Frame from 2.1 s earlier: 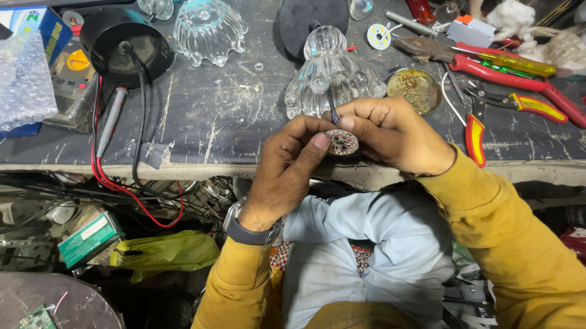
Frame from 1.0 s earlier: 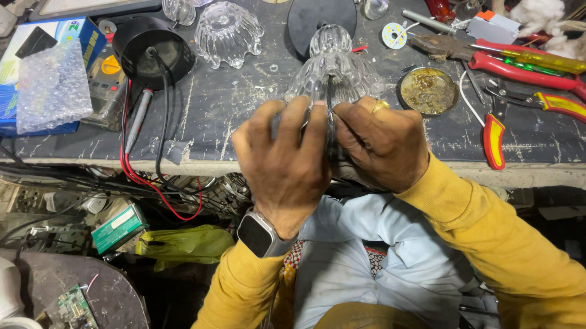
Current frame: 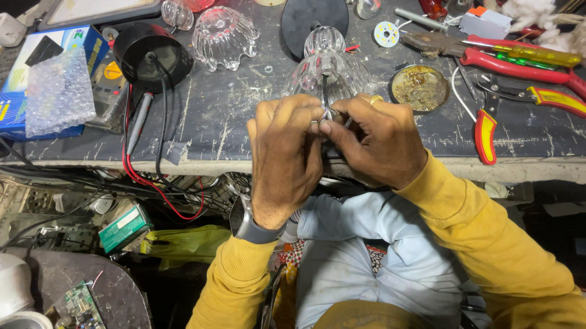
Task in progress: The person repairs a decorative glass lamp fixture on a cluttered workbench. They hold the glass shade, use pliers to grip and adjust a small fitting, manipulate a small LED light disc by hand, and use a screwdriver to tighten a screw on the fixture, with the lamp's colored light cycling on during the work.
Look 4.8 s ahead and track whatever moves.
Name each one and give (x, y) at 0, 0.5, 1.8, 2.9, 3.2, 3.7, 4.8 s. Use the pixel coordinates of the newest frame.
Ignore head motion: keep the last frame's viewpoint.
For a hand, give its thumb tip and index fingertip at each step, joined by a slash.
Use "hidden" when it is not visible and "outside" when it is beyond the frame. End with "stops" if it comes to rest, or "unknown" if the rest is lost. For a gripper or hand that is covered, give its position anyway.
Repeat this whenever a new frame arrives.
left hand: (314, 132)/(324, 111) (326, 132)/(321, 127) (323, 125)/(322, 115) (317, 119)/(318, 106) (321, 124)/(326, 113) (320, 125)/(330, 114) (325, 113)/(314, 110)
right hand: (327, 126)/(335, 111) (332, 124)/(335, 116) (335, 118)/(340, 114) (332, 116)/(335, 104) (337, 112)/(338, 99) (342, 105)/(339, 99) (466, 145)/(560, 69)

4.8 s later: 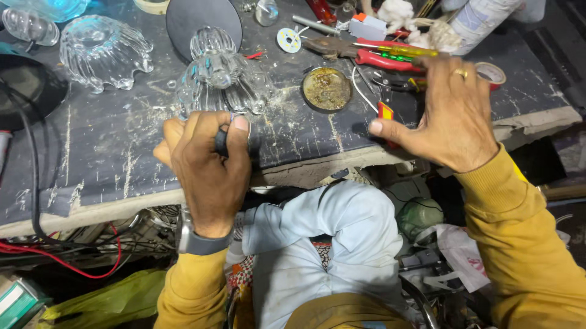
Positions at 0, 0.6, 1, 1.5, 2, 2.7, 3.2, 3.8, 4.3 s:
round white LED disc: hidden (248, 125) (260, 125) (267, 124) (268, 127) (268, 130) (268, 128) (270, 132) (271, 131)
red and yellow wire stripper pliers: (396, 95) (390, 96) (433, 89) (306, 145) (312, 142) (309, 142) (303, 145) (307, 144) (333, 149)
left hand: (246, 120)/(235, 119) (241, 116)/(238, 103) (249, 112)/(250, 109) (252, 106)/(258, 103) (257, 116)/(259, 109) (258, 119)/(259, 113) (258, 119)/(261, 112) (261, 121)/(264, 115) (263, 121)/(266, 114)
right hand: (375, 132)/(426, 62) (391, 143)/(426, 71) (411, 136)/(446, 51) (314, 179)/(303, 101) (335, 177)/(304, 108) (331, 178)/(301, 112) (316, 181)/(300, 108) (327, 170)/(301, 110) (342, 174)/(329, 110)

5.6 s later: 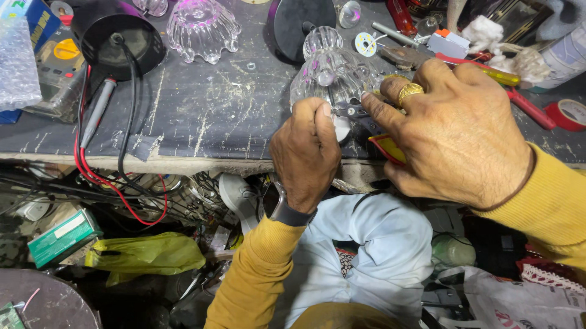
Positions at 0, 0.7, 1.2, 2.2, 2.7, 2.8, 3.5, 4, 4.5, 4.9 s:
round white LED disc: (339, 128) (335, 128) (332, 130) (332, 123) (326, 106) (318, 105) (306, 83) (309, 77) (312, 71) hidden
red and yellow wire stripper pliers: (377, 137) (379, 133) (420, 147) (416, 146) (396, 147) (397, 146) (394, 139) (416, 134) (375, 99) (373, 98)
left hand: (326, 105)/(325, 104) (323, 106)/(323, 105) (297, 129)/(297, 138) (326, 115)/(323, 100) (320, 122)/(323, 87) (314, 119)/(335, 91) (318, 96)/(331, 86) (325, 109)/(321, 95) (314, 100)/(317, 94) (319, 94)/(309, 98)
right hand: (391, 161)/(374, 100) (396, 163)/(369, 96) (433, 178)/(417, 102) (417, 159)/(430, 100) (403, 159)/(391, 108) (404, 161)/(391, 109) (399, 155)/(398, 99) (436, 171)/(382, 137) (398, 117)/(368, 106) (394, 120)/(368, 106)

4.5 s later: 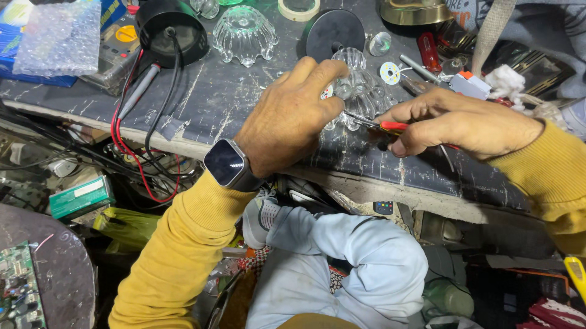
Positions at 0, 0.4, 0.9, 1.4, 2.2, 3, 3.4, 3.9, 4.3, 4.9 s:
round white LED disc: (327, 90) hidden hidden hidden (325, 137) (313, 132) (308, 131) (310, 131) (325, 138) (338, 134)
fluted glass lamp shade with knob: (359, 90) (359, 90) (359, 90) (359, 90) (359, 90) (347, 123) (359, 107) (351, 110) (353, 111) (353, 121)
round black lamp base: (334, 37) (334, 37) (334, 37) (334, 37) (334, 37) (327, 37) (369, 32) (367, 37) (365, 37) (354, 42)
red and yellow wire stripper pliers: (385, 127) (381, 125) (377, 126) (394, 161) (504, 160) (522, 153) stops
left hand: (323, 116)/(327, 111) (329, 111)/(319, 114) (335, 116)/(328, 112) (329, 114)/(323, 115) (335, 162)/(321, 143) (321, 152)/(361, 106) (342, 119)/(373, 77) (343, 107)/(381, 74) (333, 112)/(369, 78) (333, 120)/(359, 89)
right hand: (402, 147)/(377, 133) (397, 148)/(377, 132) (396, 144)/(375, 127) (407, 193)/(401, 138) (477, 153)/(503, 134) (358, 33)/(342, 61) (367, 36)/(343, 53) (356, 36)/(341, 55) (350, 20)/(341, 43) (349, 47)/(339, 68)

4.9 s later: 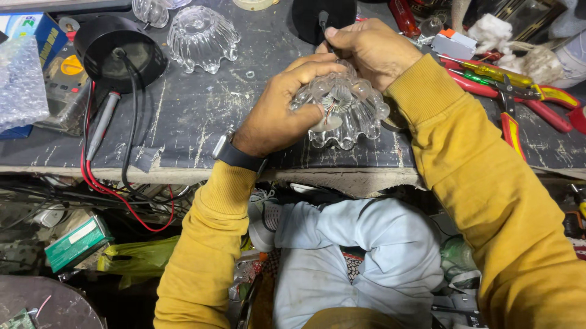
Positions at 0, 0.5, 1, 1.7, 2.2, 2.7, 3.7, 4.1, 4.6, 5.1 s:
round white LED disc: (327, 122) (329, 116) (318, 106) (309, 97) (313, 104) (297, 84) (303, 80) (306, 84) (307, 76) (310, 76)
fluted glass lamp shade with knob: (341, 106) (339, 106) (335, 112) (328, 107) (335, 109) (316, 96) (314, 94) (314, 97) (320, 95) (322, 91)
round black lamp base: (323, 16) (323, 16) (323, 16) (323, 16) (332, 17) (294, 5) stops
left hand: (319, 109)/(340, 70) (334, 109)/(331, 70) (317, 108)/(325, 77) (320, 105)/(324, 78) (319, 109)/(324, 77) (298, 94)/(299, 66) (303, 87)/(305, 65) (301, 87)/(309, 51) (311, 87)/(302, 50) (311, 89)/(309, 37)
right hand: (320, 26)/(313, 51) (314, 38)/(313, 52) (314, 56)/(316, 61) (313, 33)/(316, 53) (335, 16)/(332, 54) (408, 55)/(413, 49) (327, 101)/(338, 78) (314, 98)/(326, 83) (334, 83)/(333, 72) (336, 83)/(337, 75)

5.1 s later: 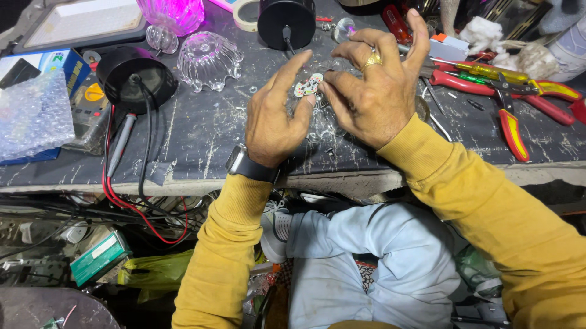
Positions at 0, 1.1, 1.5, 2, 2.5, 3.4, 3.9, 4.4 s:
round white LED disc: (309, 86) (311, 90) (295, 85) (300, 82) (300, 84) (281, 105) (284, 104) (295, 106)
fluted glass lamp shade with knob: (320, 99) (320, 102) (307, 94) (312, 94) (311, 94) (303, 96) (304, 97) (312, 99)
grey metal rod tool: (408, 41) (408, 41) (383, 40) (350, 92) (316, 100) (314, 100) (312, 98) (315, 103)
left hand: (311, 98)/(305, 50) (303, 98)/(296, 68) (290, 92)/(278, 66) (293, 92)/(281, 66) (292, 93)/(282, 67) (290, 99)/(273, 74) (290, 99)/(274, 66) (304, 106)/(288, 73)
right hand: (334, 91)/(335, 83) (468, 39)/(468, 30) (397, 42)/(411, 30) (379, 103)/(381, 91) (332, 120)/(326, 104) (328, 123)/(321, 108) (327, 120)/(320, 103) (329, 125)/(328, 111)

